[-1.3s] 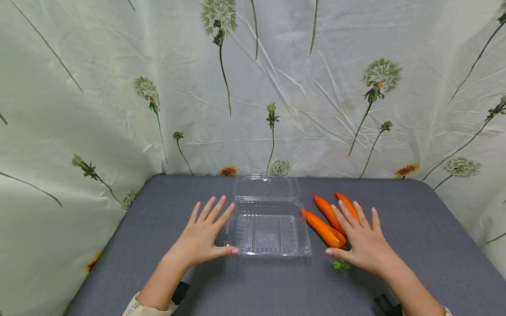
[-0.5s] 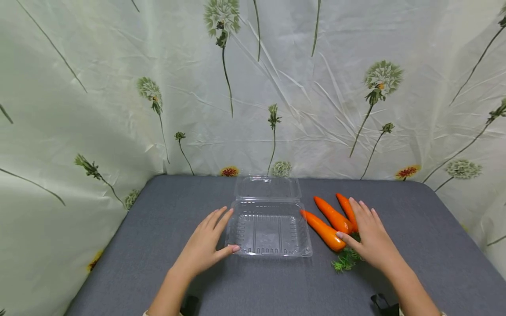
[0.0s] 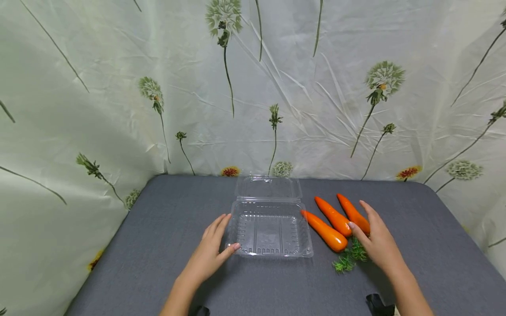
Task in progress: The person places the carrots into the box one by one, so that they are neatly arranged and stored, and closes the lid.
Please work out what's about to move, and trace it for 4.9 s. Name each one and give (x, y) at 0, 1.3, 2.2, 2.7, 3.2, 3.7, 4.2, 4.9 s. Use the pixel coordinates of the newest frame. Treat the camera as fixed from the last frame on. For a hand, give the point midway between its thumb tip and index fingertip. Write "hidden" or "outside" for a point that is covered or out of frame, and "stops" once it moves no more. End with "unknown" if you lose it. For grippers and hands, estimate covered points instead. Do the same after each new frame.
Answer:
orange carrot with green leaves: (354, 214) (354, 214) (360, 213) (362, 207) (353, 202) (336, 200) (313, 199) (285, 205)
right hand: (354, 213) (363, 220) (370, 220) (374, 216) (369, 210) (354, 207) (331, 205) (303, 207)

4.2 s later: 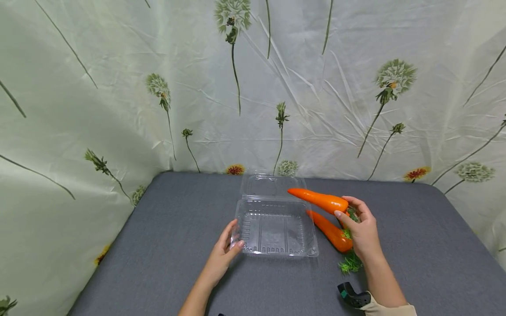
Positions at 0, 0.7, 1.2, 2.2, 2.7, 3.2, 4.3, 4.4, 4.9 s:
orange carrot with green leaves: (321, 199) (292, 205) (274, 208) (269, 215) (270, 217) stops
right hand: (338, 205) (309, 206) (291, 208) (282, 212) (283, 215) (284, 215) (285, 206) (287, 205) (306, 205)

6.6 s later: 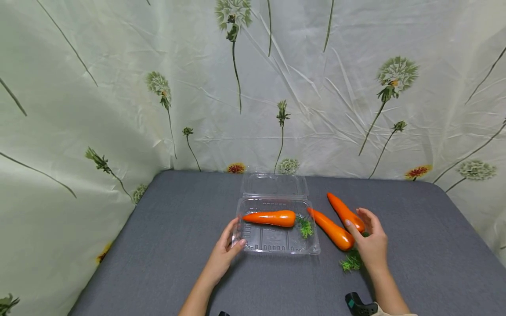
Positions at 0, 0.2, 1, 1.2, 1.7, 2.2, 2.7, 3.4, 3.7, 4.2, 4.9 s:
orange carrot with green leaves: (346, 214) (347, 214) (352, 213) (352, 213) (353, 209) (353, 205) (342, 202) (318, 197) (305, 199) (287, 203) (271, 212)
right hand: (353, 217) (355, 219) (358, 222) (357, 223) (361, 219) (361, 216) (353, 212) (334, 208) (324, 208) (304, 208) (288, 213)

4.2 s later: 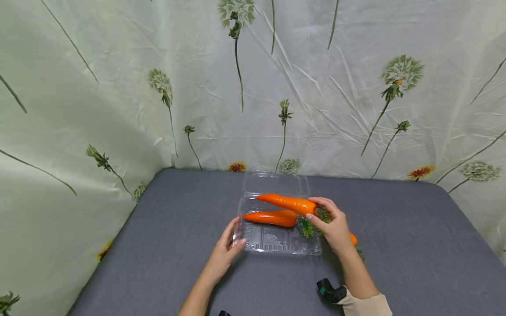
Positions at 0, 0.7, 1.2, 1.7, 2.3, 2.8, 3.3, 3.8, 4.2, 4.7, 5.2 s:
orange carrot with green leaves: (290, 204) (273, 212) (272, 219) (273, 221) (273, 221) (273, 225) stops
right hand: (306, 208) (290, 213) (286, 219) (287, 221) (286, 222) (286, 227) (284, 227) (290, 215) (298, 210) (318, 209) (329, 216)

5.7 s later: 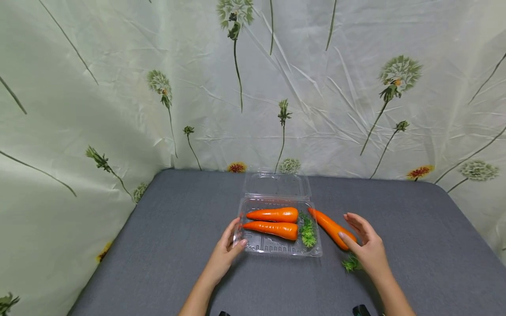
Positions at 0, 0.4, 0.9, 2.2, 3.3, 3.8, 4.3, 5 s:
orange carrot with green leaves: (334, 229) (334, 229) (334, 229) (340, 213) (307, 188) (286, 198) (286, 210) (284, 223)
right hand: (343, 226) (347, 231) (347, 235) (354, 226) (316, 210) (297, 219) (299, 228) (298, 237)

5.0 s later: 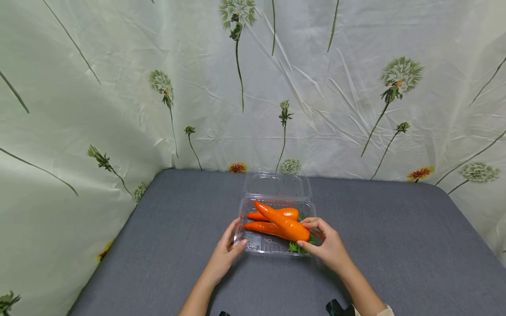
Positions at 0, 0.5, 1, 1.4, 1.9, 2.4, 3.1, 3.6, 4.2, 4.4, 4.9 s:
orange carrot with green leaves: (285, 224) (282, 230) (278, 235) (278, 241) stops
clear plastic hinged box lid: (278, 185) (278, 185) (278, 185) (278, 185) (278, 185) (278, 185) (278, 185) (278, 185) (278, 178) (278, 174) (280, 167)
left hand: (241, 231) (241, 231) (241, 231) (241, 230) (241, 231) (238, 224) (236, 191) (243, 185) (243, 185) (243, 183) (245, 177)
right hand: (299, 238) (297, 242) (294, 243) (291, 242) (290, 239) (308, 217) (313, 188) (311, 187) (309, 188) (310, 185) (314, 177)

